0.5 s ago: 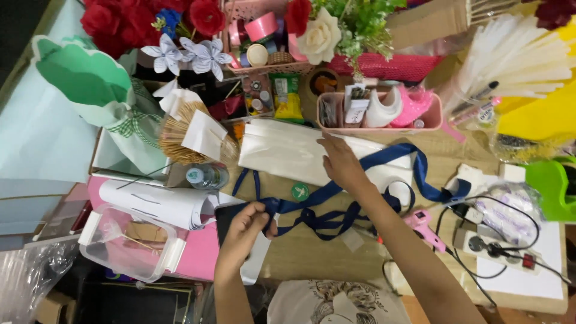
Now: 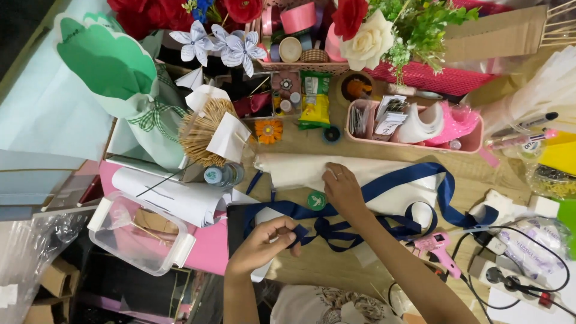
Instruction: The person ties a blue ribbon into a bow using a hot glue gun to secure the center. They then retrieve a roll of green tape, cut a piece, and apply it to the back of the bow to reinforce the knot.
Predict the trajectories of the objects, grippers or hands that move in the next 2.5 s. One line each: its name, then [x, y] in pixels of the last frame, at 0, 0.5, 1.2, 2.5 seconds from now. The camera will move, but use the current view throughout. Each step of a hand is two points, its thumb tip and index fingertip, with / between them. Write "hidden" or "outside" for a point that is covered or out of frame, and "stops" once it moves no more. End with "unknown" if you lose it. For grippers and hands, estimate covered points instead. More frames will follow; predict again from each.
navy blue satin ribbon: [347, 205] [340, 226] [376, 250] [484, 303]
left hand: [297, 235]/[297, 243] [334, 287]/[336, 285] outside outside
right hand: [329, 180]/[327, 178] [343, 196]/[337, 186] [434, 280]/[429, 272] outside

